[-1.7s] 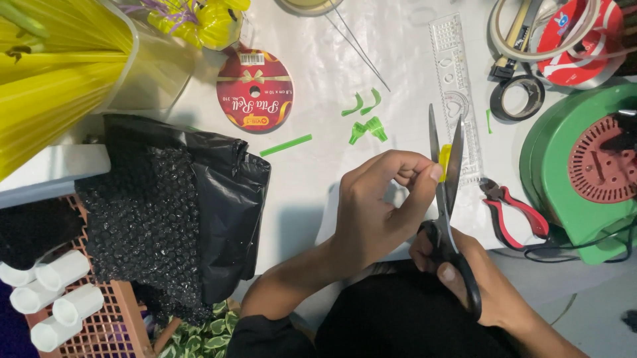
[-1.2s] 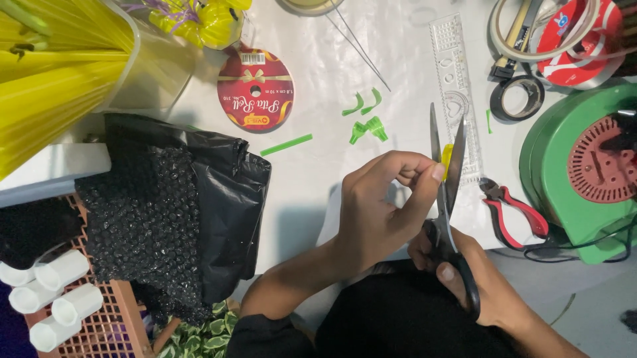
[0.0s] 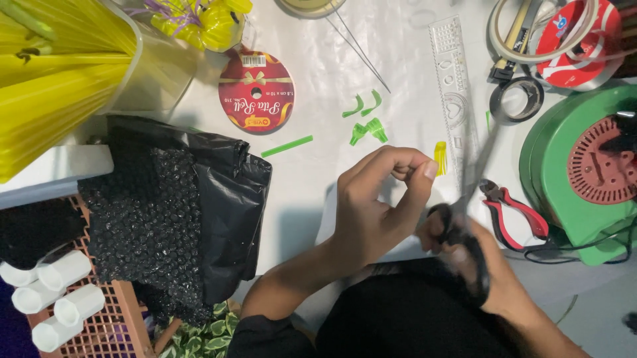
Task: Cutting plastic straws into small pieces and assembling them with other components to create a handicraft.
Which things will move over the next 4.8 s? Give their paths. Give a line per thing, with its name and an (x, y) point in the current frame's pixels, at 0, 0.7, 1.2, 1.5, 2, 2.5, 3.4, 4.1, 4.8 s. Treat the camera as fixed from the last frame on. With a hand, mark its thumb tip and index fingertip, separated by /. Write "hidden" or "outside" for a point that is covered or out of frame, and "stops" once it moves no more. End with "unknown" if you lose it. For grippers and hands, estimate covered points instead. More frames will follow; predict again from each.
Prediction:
black-handled scissors: (464, 207) (553, 169) (557, 171) (561, 160) (564, 150) (556, 147) (572, 148) (526, 151) (536, 151)
small yellow straw piece: (440, 158) (455, 165) (451, 164) (451, 169) (449, 172) (448, 174) (462, 163) (447, 176) (447, 167)
left hand: (425, 164)/(425, 173) (435, 174)/(437, 163) (436, 168)/(438, 168) (436, 166)/(435, 167) (437, 170)/(435, 172) (436, 170)/(436, 172) (450, 179)/(448, 175) (431, 169)/(441, 156) (433, 171)/(451, 153)
right hand: (454, 247)/(437, 240) (453, 174)/(489, 177) (456, 172)/(495, 171) (469, 166)/(502, 160) (469, 159)/(495, 162) (462, 162)/(497, 158) (477, 149)/(514, 153) (439, 182)/(463, 172) (445, 183)/(476, 172)

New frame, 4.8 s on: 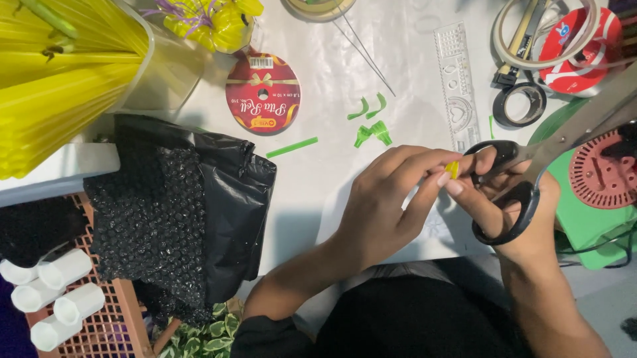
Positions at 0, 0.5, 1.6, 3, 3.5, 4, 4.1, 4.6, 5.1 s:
black-handled scissors: (539, 155) (535, 149) (455, 229) stops
left hand: (438, 173)/(457, 156) (437, 172)/(449, 155) (435, 169)/(440, 151) (440, 172)/(443, 153) (441, 173)/(438, 157) stops
right hand: (449, 186)/(479, 175) (453, 181)/(475, 172) (460, 277)/(449, 274) (453, 267)/(454, 270) (454, 267)/(459, 269) (454, 267)/(458, 269) (454, 264)/(458, 269) (454, 263)/(461, 271) (451, 262)/(455, 271)

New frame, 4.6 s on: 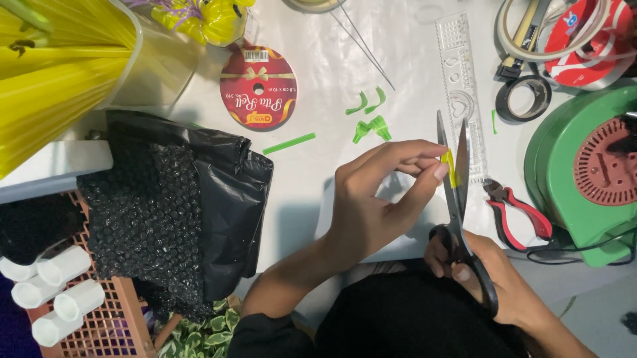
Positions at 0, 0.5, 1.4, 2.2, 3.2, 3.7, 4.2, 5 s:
right hand: (454, 261)/(461, 268) (451, 260)/(455, 268) (450, 260)/(456, 268) (460, 280)/(449, 273) (459, 279)/(446, 276) (459, 276)/(451, 274) (460, 272)/(459, 275) (457, 269)/(460, 278)

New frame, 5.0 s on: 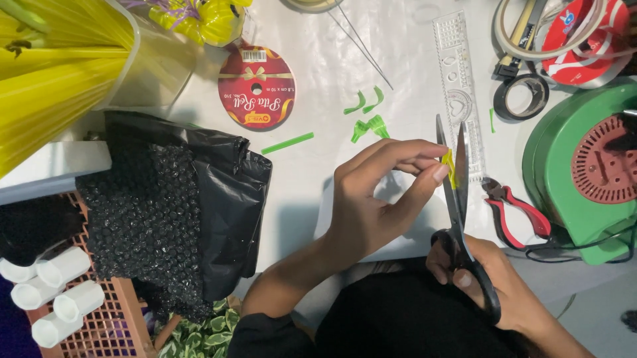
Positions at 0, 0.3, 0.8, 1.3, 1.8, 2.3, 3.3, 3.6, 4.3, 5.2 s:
right hand: (456, 268)/(459, 276) (452, 265)/(459, 279) (453, 266)/(461, 277) (451, 264)/(459, 279) (454, 266)/(460, 277) (456, 286)/(435, 287) (454, 273)/(445, 275) (455, 272)/(452, 274) (452, 267)/(456, 275) (448, 265)/(458, 278)

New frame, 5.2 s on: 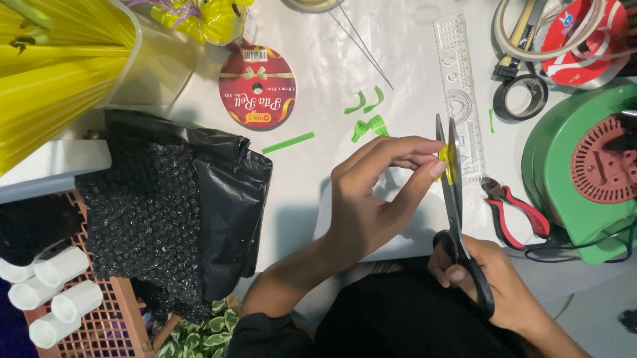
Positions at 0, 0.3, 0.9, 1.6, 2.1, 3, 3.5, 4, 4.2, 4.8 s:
black-handled scissors: (455, 223) (454, 222) (452, 229) (450, 229) (449, 228) (448, 228) (448, 226) (464, 234) (481, 203) (456, 118)
small yellow straw piece: (446, 162) (445, 162) (439, 163) (441, 163) (440, 162) (437, 161) (436, 161) (428, 153) (421, 148) (401, 113)
left hand: (436, 164)/(436, 150) (436, 163)/(437, 150) (426, 158)/(429, 152) (430, 161)/(432, 152) (432, 160)/(431, 152) (428, 158)/(430, 151) (427, 158)/(430, 151) (415, 151)/(417, 142) (410, 144)/(427, 132) (392, 108)/(397, 95)
right hand: (448, 264)/(458, 277) (446, 262)/(451, 281) (450, 274)/(462, 279) (454, 276)/(452, 277) (450, 272)/(455, 278) (445, 268)/(452, 281) (442, 266)/(448, 284) (471, 285)/(430, 276) (464, 240)/(448, 235) (440, 155)/(489, 170)

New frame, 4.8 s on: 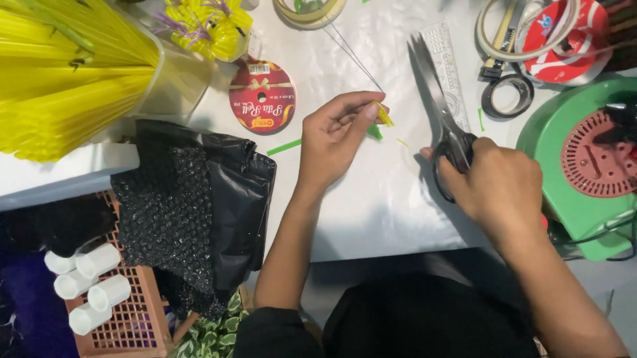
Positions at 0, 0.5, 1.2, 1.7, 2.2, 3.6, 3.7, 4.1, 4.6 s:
black-handled scissors: (445, 119) (432, 130) (425, 126) stops
small yellow straw piece: (383, 114) (371, 96) (371, 97) (362, 92) (368, 87) (423, 126) (426, 127) (427, 132) (433, 134)
left hand: (374, 110)/(380, 99) (361, 101)/(361, 90) (365, 99)/(364, 86) (353, 97)/(352, 86) (358, 99)/(357, 84) (403, 130)/(405, 121) (400, 130)/(405, 120) (406, 131)/(408, 126) (408, 134)/(413, 125)
right hand: (432, 155)/(483, 169) (422, 175)/(465, 184) (407, 141)/(412, 142) (411, 13)/(411, 16) unknown

